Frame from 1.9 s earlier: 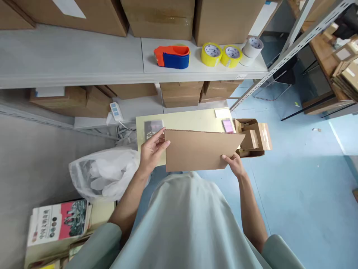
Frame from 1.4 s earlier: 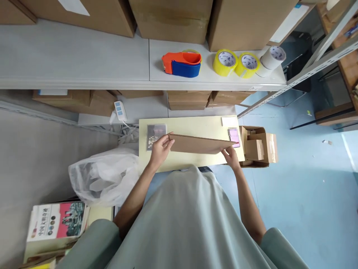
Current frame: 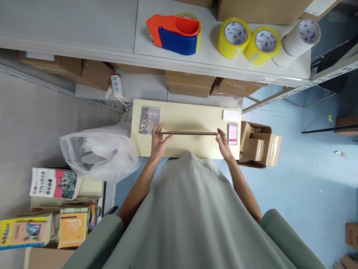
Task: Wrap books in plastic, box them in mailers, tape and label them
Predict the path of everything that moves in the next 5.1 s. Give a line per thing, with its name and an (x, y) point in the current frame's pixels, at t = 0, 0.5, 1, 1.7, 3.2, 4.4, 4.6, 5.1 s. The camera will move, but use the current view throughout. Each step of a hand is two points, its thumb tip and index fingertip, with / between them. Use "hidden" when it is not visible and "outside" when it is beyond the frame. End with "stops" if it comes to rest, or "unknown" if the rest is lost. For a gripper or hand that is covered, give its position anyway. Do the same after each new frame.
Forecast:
small brown cardboard mailer box: (190, 133) (184, 133) (188, 135) (182, 134) (183, 131) (191, 129) (191, 128) (189, 131)
left hand: (172, 134)/(159, 122) (168, 132)/(153, 123) (169, 131)/(155, 124) (167, 123)/(164, 118) (178, 126)/(153, 102) (172, 129)/(171, 122) (170, 129)/(167, 123) (172, 129)/(171, 126)
right hand: (216, 134)/(216, 127) (212, 133)/(213, 129) (213, 136)/(215, 129) (194, 147)/(196, 134) (207, 140)/(199, 133) (211, 130)/(210, 129) (211, 127)/(216, 121) (206, 127)/(206, 133)

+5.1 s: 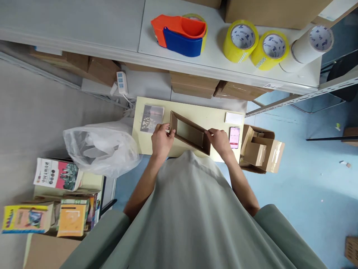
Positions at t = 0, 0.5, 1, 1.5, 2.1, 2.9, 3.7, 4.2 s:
left hand: (172, 130)/(171, 126) (172, 131)/(170, 128) (171, 131)/(173, 125) (183, 132)/(182, 128) (191, 139)/(194, 126) (203, 140)/(207, 127) (209, 126)/(211, 127) (210, 124)/(211, 127)
right hand: (207, 131)/(206, 136) (212, 130)/(218, 130) (214, 139)/(215, 135) (213, 138)/(216, 131) (213, 136)/(214, 131) (211, 137)/(211, 130) (209, 137)/(210, 130) (210, 138)/(210, 127)

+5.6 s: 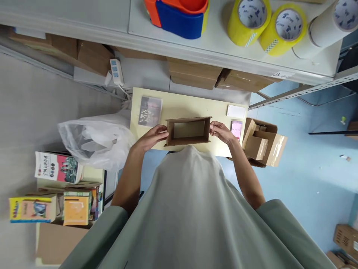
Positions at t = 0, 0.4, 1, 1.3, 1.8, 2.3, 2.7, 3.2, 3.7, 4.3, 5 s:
left hand: (170, 133)/(168, 130) (179, 132)/(176, 127) (181, 130)/(178, 126) (180, 127)/(177, 124) (172, 134)/(165, 106) (176, 138)/(177, 111) (178, 126)/(178, 122) (177, 126)/(178, 123) stops
right hand: (210, 127)/(211, 129) (197, 129)/(211, 131) (203, 132)/(206, 133) (202, 131)/(207, 132) (210, 133)/(219, 118) (206, 143)/(213, 117) (209, 133)/(207, 128) (208, 132)/(206, 130) (208, 130)/(206, 130) stops

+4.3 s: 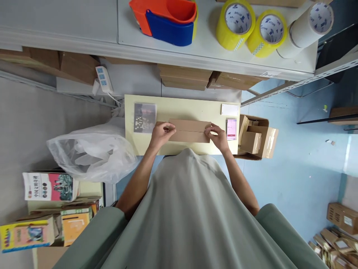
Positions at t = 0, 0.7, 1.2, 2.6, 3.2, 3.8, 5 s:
small brown cardboard mailer box: (190, 131) (189, 131) (189, 130) (189, 134) (188, 134) (188, 134) (180, 130)
orange and blue tape dispenser: (166, 20) (166, 20) (166, 20) (166, 20) (161, 22) (173, 73) (160, 146)
left hand: (175, 130)/(174, 128) (174, 130)/(174, 129) (174, 130)/(174, 129) (171, 131)/(171, 130) (105, 42)/(117, 42) (83, 102)/(94, 93) (131, 137)/(147, 138)
right hand: (206, 132)/(206, 131) (206, 131)/(206, 130) (205, 131)/(207, 131) (203, 133)/(208, 131) (153, 32)/(169, 7) (167, 87)/(175, 68) (150, 151)/(166, 143)

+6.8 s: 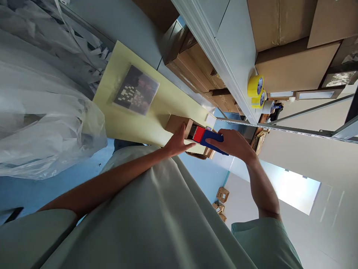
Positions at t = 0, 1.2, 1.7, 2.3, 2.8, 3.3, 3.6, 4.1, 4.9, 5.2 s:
small brown cardboard mailer box: (184, 128) (188, 133) (190, 133) (189, 133) (190, 133) (190, 134) (192, 134) stops
orange and blue tape dispenser: (208, 139) (205, 144) (212, 145) (207, 141) (201, 139) (206, 141) (222, 144) (220, 142) (206, 140) (204, 140)
left hand: (195, 144)/(187, 123) (188, 139)/(194, 133) (188, 137)/(192, 133) (191, 139)/(192, 131) (197, 135)/(195, 122) (198, 127)/(192, 114) (197, 127)/(190, 114) (196, 125)/(189, 113) stops
right hand: (206, 139)/(216, 142) (203, 145)/(214, 146) (210, 145)/(219, 148) (207, 142)/(213, 144) (206, 140)/(205, 138) (212, 142)/(210, 142) (225, 145)/(227, 148) (224, 144)/(225, 145) (210, 142)/(210, 142) (207, 143)/(207, 143)

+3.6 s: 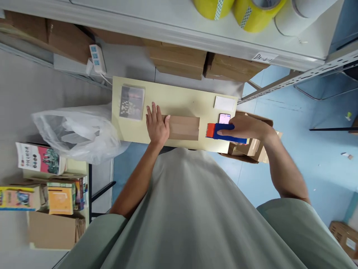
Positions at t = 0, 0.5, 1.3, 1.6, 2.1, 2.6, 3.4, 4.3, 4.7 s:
orange and blue tape dispenser: (225, 133) (226, 130) (208, 131) (208, 132) (215, 115) outside outside stops
left hand: (169, 116)/(160, 104) (169, 115)/(160, 104) (168, 115)/(160, 105) (168, 116)/(160, 105) (169, 115)/(157, 95) (109, 7)/outside (161, 125)/(162, 125) (166, 126)/(163, 125) (175, 128)/(163, 126)
right hand: (215, 133)/(231, 138) (220, 132)/(233, 133) (206, 133)/(210, 133) (207, 135)/(210, 136) (208, 120)/(220, 123) outside (195, 133)/(205, 132) (198, 132)/(199, 131) (187, 128)/(198, 130)

